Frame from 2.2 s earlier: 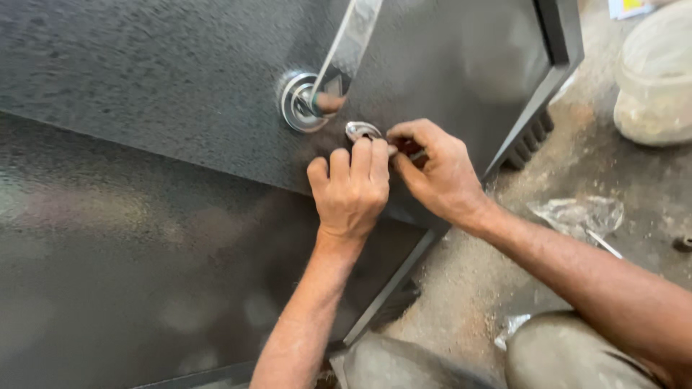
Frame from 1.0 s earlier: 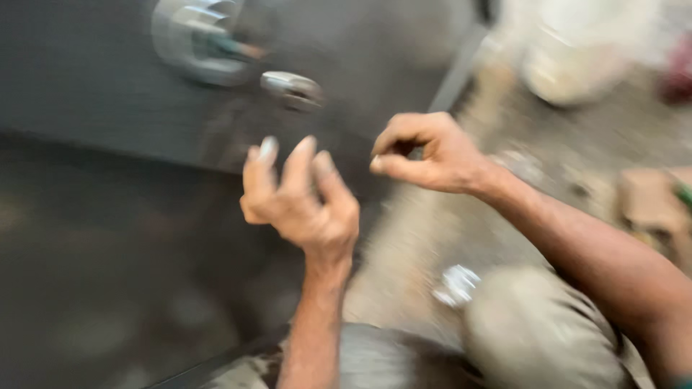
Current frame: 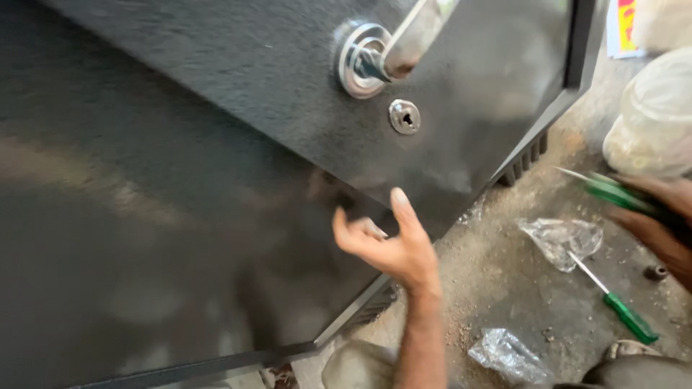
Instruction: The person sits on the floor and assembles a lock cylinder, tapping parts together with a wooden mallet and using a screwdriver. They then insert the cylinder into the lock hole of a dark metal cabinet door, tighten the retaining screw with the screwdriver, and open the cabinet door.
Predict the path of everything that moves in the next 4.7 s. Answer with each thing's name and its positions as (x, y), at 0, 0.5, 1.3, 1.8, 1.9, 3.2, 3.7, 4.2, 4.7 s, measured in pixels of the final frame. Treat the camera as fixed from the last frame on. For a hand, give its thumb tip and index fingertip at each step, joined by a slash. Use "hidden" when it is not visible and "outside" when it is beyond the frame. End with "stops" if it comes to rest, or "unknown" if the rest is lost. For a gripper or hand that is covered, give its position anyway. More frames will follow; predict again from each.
dark metal cabinet door: (422, 81) (415, 42) (424, 64) (415, 72) (412, 71) (417, 61) (425, 66) (424, 71) (424, 81)
short green screwdriver: (619, 194) (467, 135) (416, 131) (416, 129) (409, 132) (401, 145) (416, 141) (434, 131) (445, 136)
left hand: (405, 199)/(355, 208) (396, 142)/(361, 160) (391, 145)/(363, 157) (388, 145)/(361, 152) (385, 145)/(358, 152) (387, 142)/(365, 151) (388, 144)/(376, 154) (391, 139)/(372, 147) (392, 137)/(374, 149)
right hand: (594, 218)/(601, 203) (470, 152)/(472, 121) (437, 139)/(454, 124) (448, 136)/(462, 122) (447, 134)/(468, 120) (452, 134)/(469, 111) (468, 138)/(495, 120) (480, 143)/(513, 121) (474, 143)/(504, 128)

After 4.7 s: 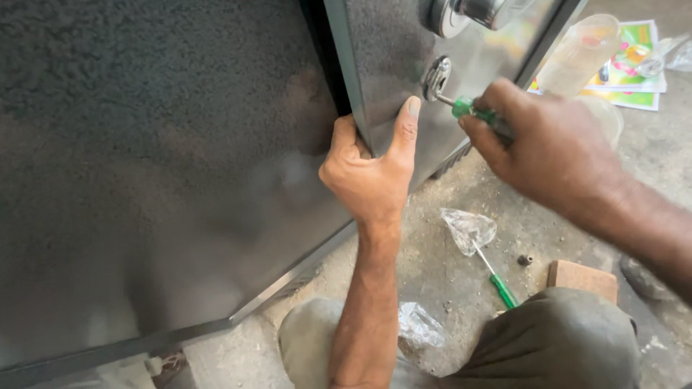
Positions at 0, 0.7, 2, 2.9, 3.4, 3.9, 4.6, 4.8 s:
dark metal cabinet door: (443, 54) (442, 34) (449, 9) (448, 28) (452, 15) (455, 27) stops
short green screwdriver: (474, 112) (475, 110) (462, 104) (453, 102) (495, 107) (468, 218) (605, 246) (605, 246)
left hand: (414, 101)/(383, 110) (424, 106)/(385, 111) (411, 105)/(370, 107) (414, 113)/(426, 64) (414, 106)/(420, 66) (411, 102)/(415, 72) (410, 107)/(410, 79) (410, 105)/(410, 77)
right hand: (469, 128)/(497, 121) (468, 123)/(496, 113) (454, 109)/(479, 99) (443, 113)/(463, 107) (454, 117)/(470, 113) (440, 228)/(439, 216) (408, 139)/(379, 152) (404, 147)/(378, 150)

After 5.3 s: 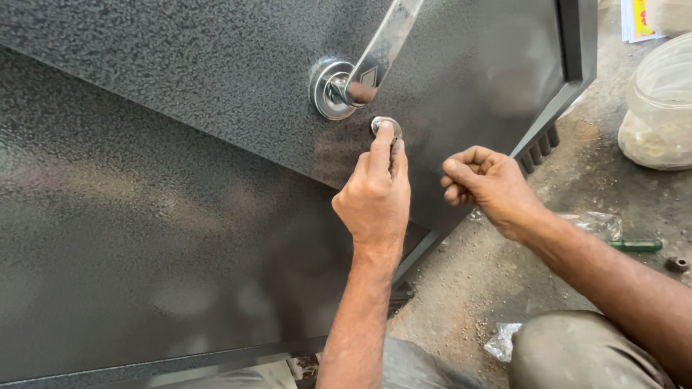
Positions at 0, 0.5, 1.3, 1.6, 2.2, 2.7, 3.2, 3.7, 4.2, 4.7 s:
right hand: (451, 161)/(446, 164) (419, 154)/(409, 138) (407, 147)/(406, 140) (409, 145)/(403, 139) (412, 147)/(400, 133) (411, 149)/(405, 133) (408, 140)/(409, 134) (420, 151)/(415, 137) (416, 144)/(420, 133) (416, 140)/(421, 131)

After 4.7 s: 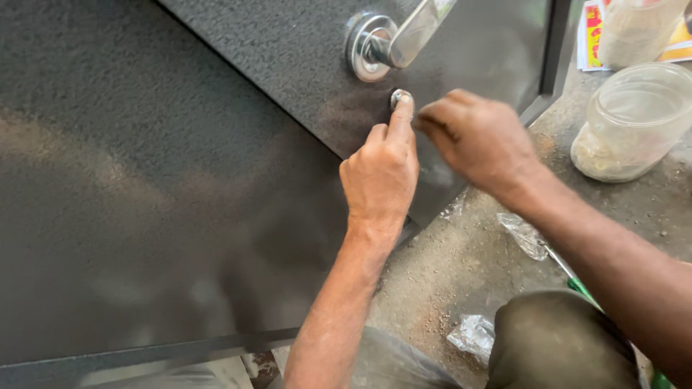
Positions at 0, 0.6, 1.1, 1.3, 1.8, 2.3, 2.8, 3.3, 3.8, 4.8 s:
long green screwdriver: (574, 281) (574, 281) (574, 281) (579, 291) (519, 163) (492, 162) (490, 166) (479, 169) (481, 160) (477, 140)
left hand: (407, 126)/(404, 95) (400, 132)/(392, 143) (372, 141)/(380, 126) (392, 127)/(402, 103) (404, 123)/(399, 96) (401, 123)/(398, 93) (400, 123)/(398, 92) (400, 124)/(399, 92) (401, 123)/(401, 90) (401, 127)/(402, 87)
right hand: (421, 125)/(425, 117) (457, 144)/(452, 154) (608, 319)/(627, 305) (593, 320)/(597, 321) (525, 194)/(525, 167) (490, 192)/(495, 160) (487, 194)/(492, 164) (486, 195)/(474, 158) (498, 193)/(505, 157) (509, 171)/(506, 140)

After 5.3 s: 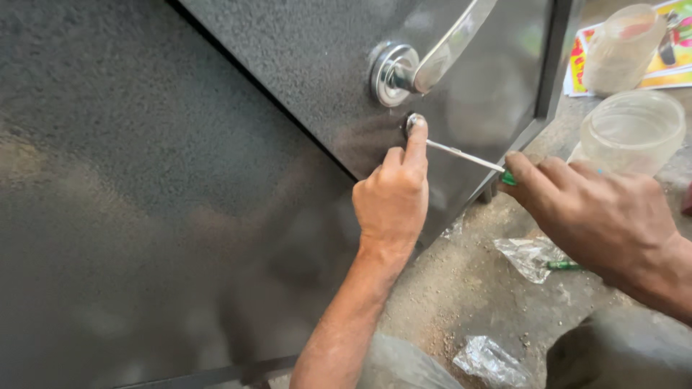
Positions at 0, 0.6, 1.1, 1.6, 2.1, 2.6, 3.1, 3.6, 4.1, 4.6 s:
dark metal cabinet door: (422, 81) (422, 81) (422, 81) (422, 81) (422, 81) (422, 50) (417, 59) (419, 59) (401, 51) (397, 59)
long green screwdriver: (503, 173) (523, 165) (507, 168) (505, 165) (506, 166) (502, 167) (499, 169) (510, 169) (500, 165) (492, 163)
left hand: (414, 152)/(418, 117) (409, 158)/(417, 117) (409, 159)/(414, 121) (410, 159)/(415, 120) (406, 149)/(330, 149) (420, 135)/(325, 144) (418, 131)/(335, 142) (428, 140)/(370, 125) (413, 129)/(362, 122) (406, 131)/(353, 122)
right hand: (507, 195)/(517, 163) (530, 191)/(534, 153) (512, 190)/(518, 155) (509, 184)/(509, 153) (526, 183)/(490, 160) (501, 183)/(509, 150) (502, 182)/(503, 168) (535, 194)/(524, 163) (506, 175)/(500, 160) (496, 176)/(504, 152)

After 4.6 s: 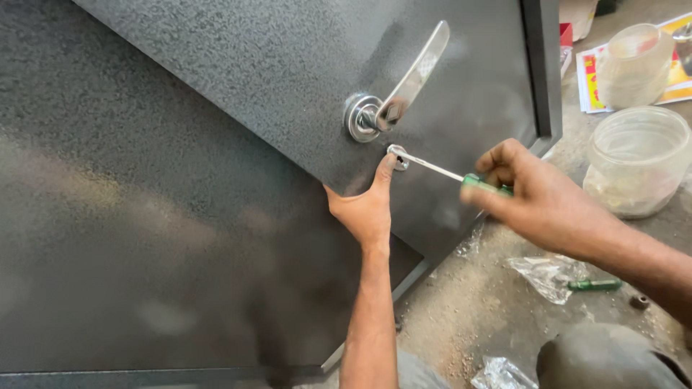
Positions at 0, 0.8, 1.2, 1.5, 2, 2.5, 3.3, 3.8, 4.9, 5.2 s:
dark metal cabinet door: (384, 97) (389, 109) (386, 110) (392, 111) (393, 115) (391, 117) (386, 120) (389, 115) (386, 108) (387, 109)
long green screwdriver: (468, 182) (461, 181) (473, 186) (485, 207) (475, 206) (472, 200) (473, 193) stops
left hand: (390, 157)/(347, 152) (391, 157)/(351, 155) (397, 170)/(355, 159) (401, 177)/(352, 163) (399, 176)/(351, 163) (401, 175)/(355, 165) (399, 173)/(351, 162) (398, 170)/(351, 160) (395, 159)/(319, 160) (394, 160)/(325, 158)
right hand: (471, 193)/(481, 172) (488, 209)/(474, 178) (479, 208)/(485, 178) (490, 224)/(495, 199) (479, 223)/(482, 199) (498, 223)/(472, 194) (500, 216)/(488, 194) (493, 204)/(484, 176) (483, 207)/(485, 179) (477, 209)/(479, 181)

